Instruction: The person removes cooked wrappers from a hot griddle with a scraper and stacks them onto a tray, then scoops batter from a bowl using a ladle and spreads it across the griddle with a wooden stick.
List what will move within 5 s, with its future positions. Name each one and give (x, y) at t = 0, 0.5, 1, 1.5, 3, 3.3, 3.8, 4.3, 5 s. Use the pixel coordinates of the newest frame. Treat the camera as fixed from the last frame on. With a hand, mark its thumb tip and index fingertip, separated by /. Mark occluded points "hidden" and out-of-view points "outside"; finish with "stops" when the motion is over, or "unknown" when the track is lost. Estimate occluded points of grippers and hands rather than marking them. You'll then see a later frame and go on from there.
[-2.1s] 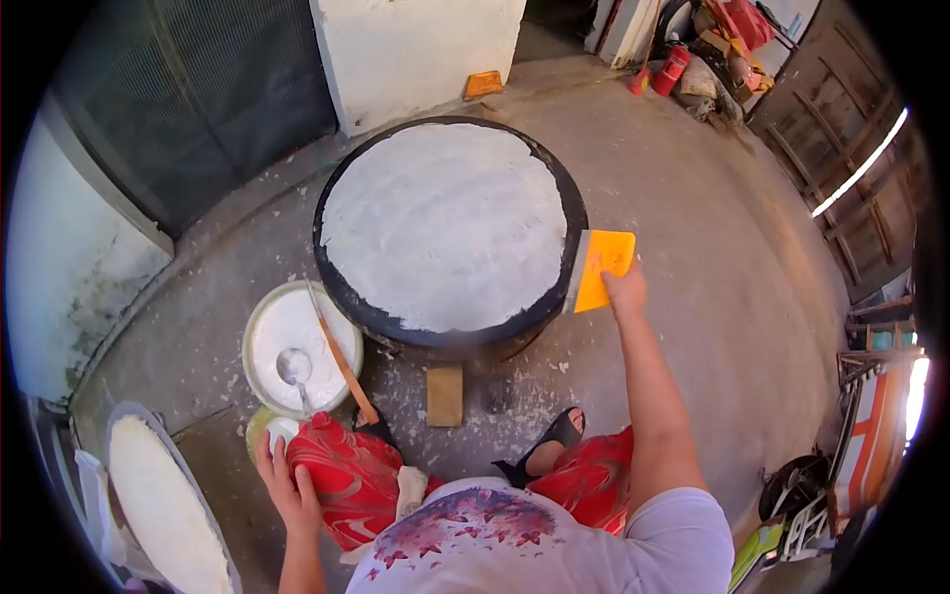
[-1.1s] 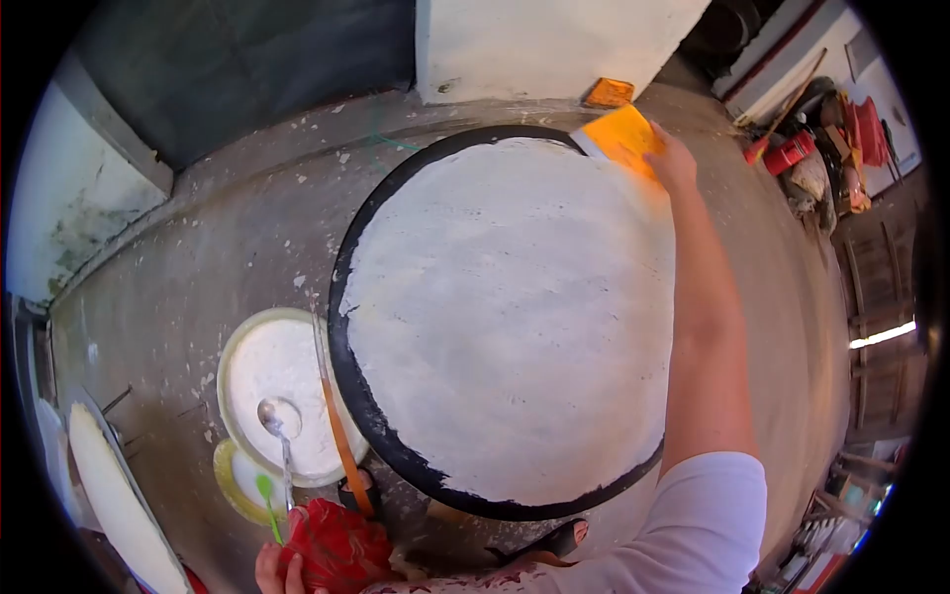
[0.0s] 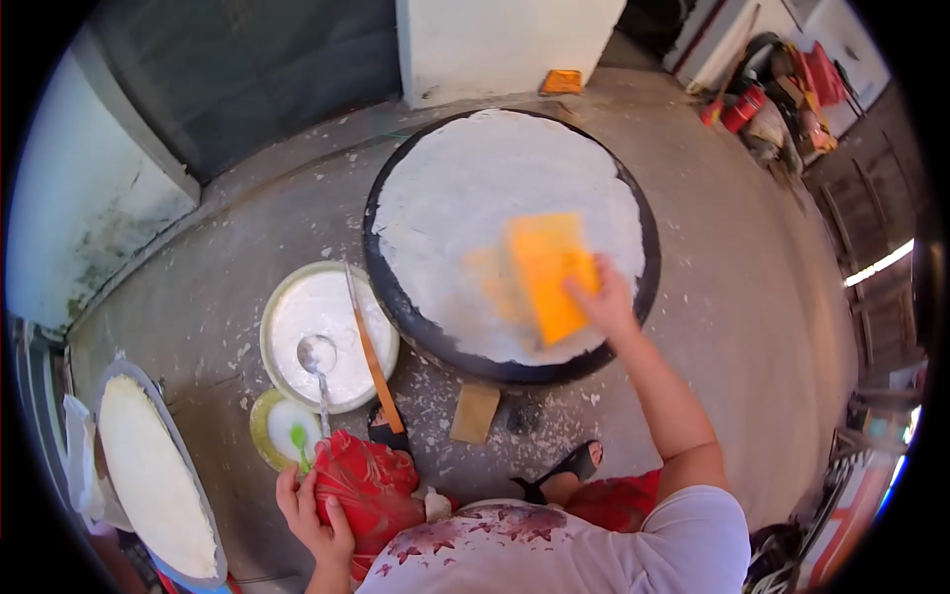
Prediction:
orange scraper with metal blade: (549, 275) (627, 346) (492, 427) (372, 288) (503, 445) (511, 429) (502, 441) (540, 427) (355, 258)
thin round cooked wrapper: (502, 223) (502, 223) (502, 223) (502, 223) (549, 216) (552, 199) (507, 257) (499, 232) (214, 282)
left hand: (330, 501)/(311, 478) (321, 505)/(308, 486) (320, 505)/(302, 486) (324, 506)/(299, 479) (524, 251)/(525, 245) (501, 214)/(511, 204) (447, 390)/(458, 373) (383, 278)/(382, 281) unknown
right hand: (568, 282)/(581, 260) (630, 351)/(646, 341) (532, 444)/(526, 428) (407, 310)/(403, 303) (524, 458)/(525, 444) (535, 444)/(535, 430) (529, 453)/(527, 441) (581, 434)/(566, 404) (303, 176)/(314, 135)

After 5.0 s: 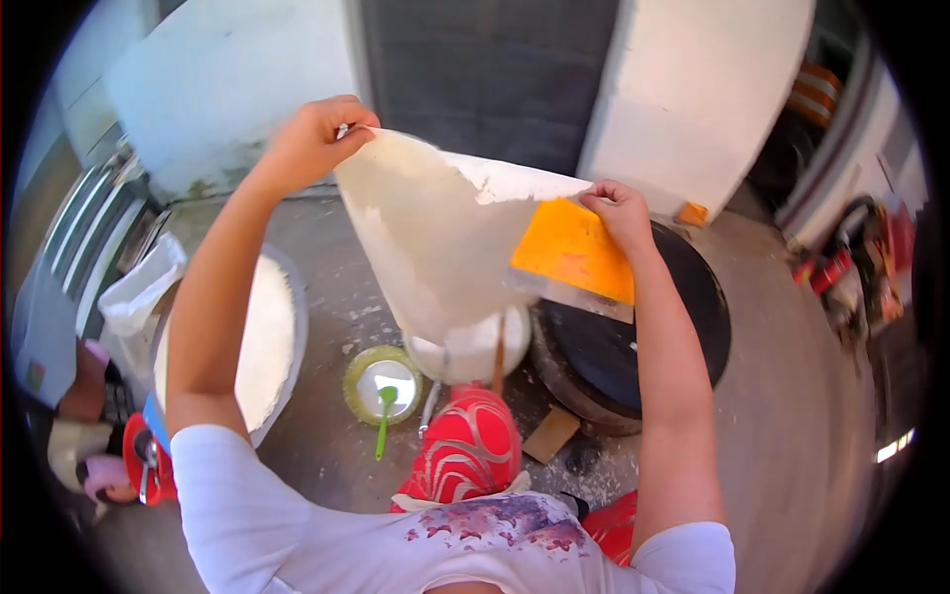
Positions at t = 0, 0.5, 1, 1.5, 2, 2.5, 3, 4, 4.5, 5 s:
orange scraper with metal blade: (574, 257) (295, 349) (416, 350) (467, 299) (315, 335) (248, 337) stops
thin round cooked wrapper: (445, 230) (198, 260) (227, 353) stops
long wooden spreading stick: (500, 349) (500, 349) (500, 349) (500, 349) (500, 349) (500, 349) (504, 351) (642, 360) (510, 404) (516, 334)
left hand: (366, 134)/(368, 132) (100, 319)/(96, 301) (207, 439)/(205, 433) (201, 442)/(201, 436) (313, 381)/(317, 365) (250, 357)/(250, 354) (305, 402)/(306, 394) (373, 418)/(378, 413) (389, 414)/(394, 408) (396, 421)/(401, 415)
right hand: (585, 198)/(592, 182) (279, 269)/(275, 258) (413, 288)/(410, 261) (481, 275)/(472, 290) (350, 334)/(342, 324) (496, 357)/(497, 354) (487, 406)/(521, 401) (626, 426)/(641, 410) (557, 455)/(553, 434) (574, 388)/(566, 362)

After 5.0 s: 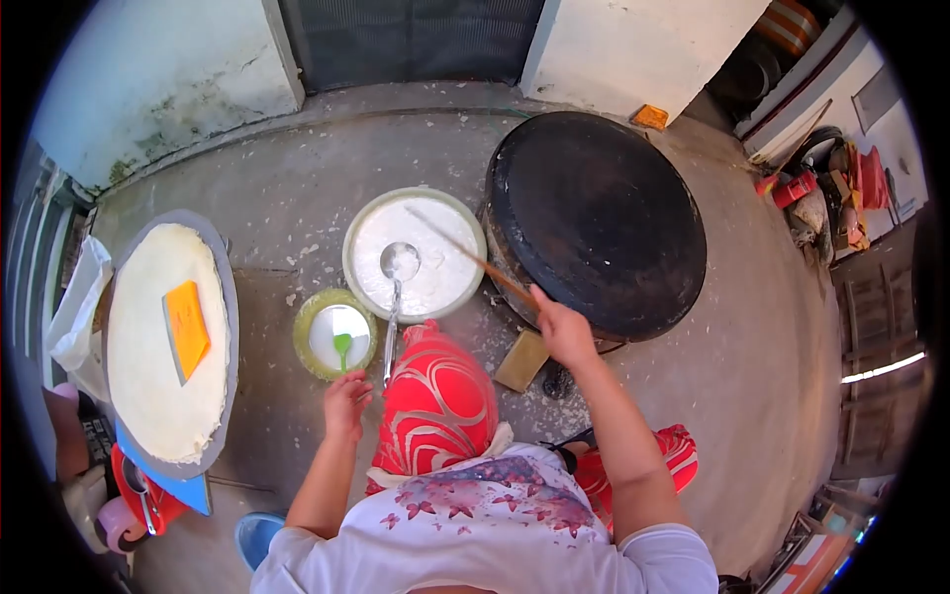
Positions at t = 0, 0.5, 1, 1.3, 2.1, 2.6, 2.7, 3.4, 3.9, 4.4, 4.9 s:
long wooden spreading stick: (475, 258) (582, 223) (610, 297) (471, 269) (354, 323) (347, 322) (346, 322) (372, 304) (476, 275) (528, 278) (546, 281)
metal ladle: (396, 296) (396, 296) (396, 296) (396, 296) (396, 296) (396, 296) (396, 296) (396, 296) (397, 298) (386, 282) (415, 275)
left hand: (356, 382)/(361, 373) (362, 376)/(365, 365) (361, 379)/(365, 369) (354, 378)/(351, 367) (354, 390)/(362, 397) (344, 379)/(351, 383) (336, 373)/(343, 379) (351, 375)/(348, 380) (388, 311)/(404, 320) (379, 316)/(376, 318) (401, 307)/(399, 310)
right hand: (551, 317)/(538, 287) (595, 308)/(602, 278) (600, 387)/(622, 368) (533, 349)/(530, 324) (402, 319)/(397, 310) (403, 323)/(388, 314) (407, 313)/(387, 312) (449, 307)/(443, 296) (560, 342)/(553, 331) (594, 363)/(589, 347) (606, 371)/(601, 355)

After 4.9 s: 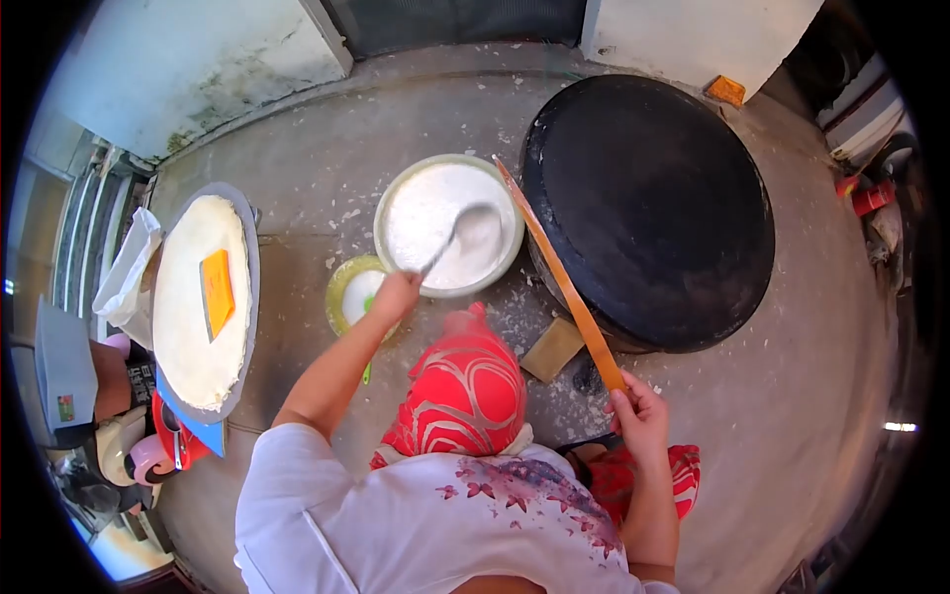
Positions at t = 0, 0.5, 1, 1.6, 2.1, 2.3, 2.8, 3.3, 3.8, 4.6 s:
long wooden spreading stick: (561, 275) (567, 279) (565, 271) (563, 268) (585, 250) (585, 255) (580, 259) (566, 262) (569, 260) (639, 247)
metal ladle: (444, 248) (430, 272) (430, 258) (444, 273) (405, 267) (385, 250) (420, 257) (426, 271) (410, 275) (494, 154)
left hand: (417, 283)/(417, 286) (408, 304)/(408, 309) (402, 287)/(399, 289) (420, 299)/(419, 302) (378, 295)/(399, 303) (355, 290)/(378, 297) (398, 300)/(393, 297) (404, 304)/(400, 303) (384, 305)/(402, 311) (477, 184)/(491, 188)
right hand: (616, 392)/(617, 370) (616, 397)/(618, 375) (615, 394)/(617, 371) (613, 393)/(614, 370) (615, 387)/(613, 377) (623, 385)/(616, 377) (625, 381)/(615, 368) (616, 382)/(607, 370) (620, 378)/(608, 369) (668, 367)/(675, 343)

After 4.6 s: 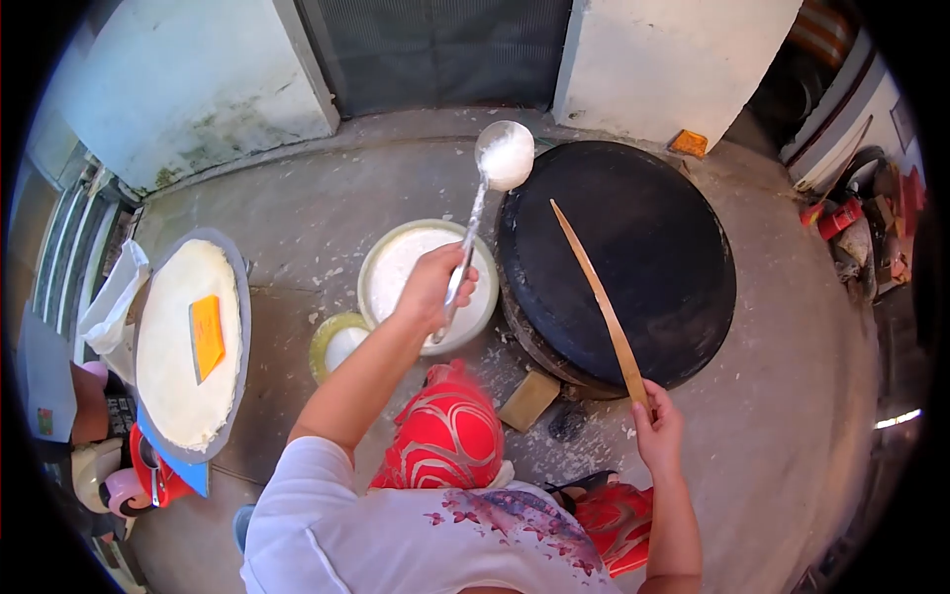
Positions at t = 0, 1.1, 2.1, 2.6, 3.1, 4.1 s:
long wooden spreading stick: (603, 301) (569, 268) (595, 204) (563, 205) (627, 201) (662, 201)
metal ladle: (473, 223) (537, 182) (424, 291) (424, 296) stops
left hand: (460, 252)/(472, 255) (528, 195)/(542, 201) (410, 319)/(430, 311) (412, 324)/(430, 315) stops
right hand: (635, 404)/(640, 383) (620, 341)/(614, 311) (618, 271)/(619, 250) (603, 266)/(605, 241) (639, 261)/(644, 240) (655, 264)/(671, 243)

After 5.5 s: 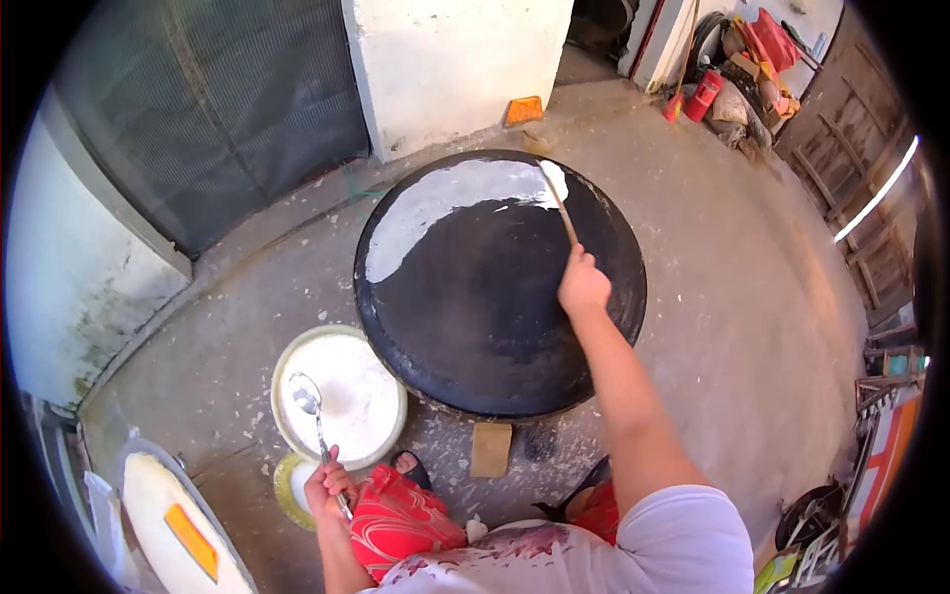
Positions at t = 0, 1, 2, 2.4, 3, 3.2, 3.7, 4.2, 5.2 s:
long wooden spreading stick: (560, 206) (591, 234) (505, 261) (496, 272) (466, 310) (466, 311) (458, 354) (396, 329) (397, 358)
metal ladle: (319, 435) (338, 430) (331, 438) (329, 439) (328, 440) (324, 441) (322, 449) (308, 455) (296, 463)
left hand: (323, 462)/(332, 449) (343, 458)/(356, 442) (336, 466)/(350, 452) (335, 467)/(349, 452) (333, 469)/(349, 455) (332, 469)/(347, 456) (326, 473)/(341, 460) (316, 483)/(332, 470) (306, 490)/(319, 477)
right hand: (574, 273)/(581, 251) (610, 274)/(600, 267) (565, 306)/(560, 295) (542, 311)/(536, 301) (521, 344)/(513, 331) (519, 347)/(513, 334) (517, 396)/(510, 383) (436, 423)/(441, 391) (406, 441)/(415, 402)

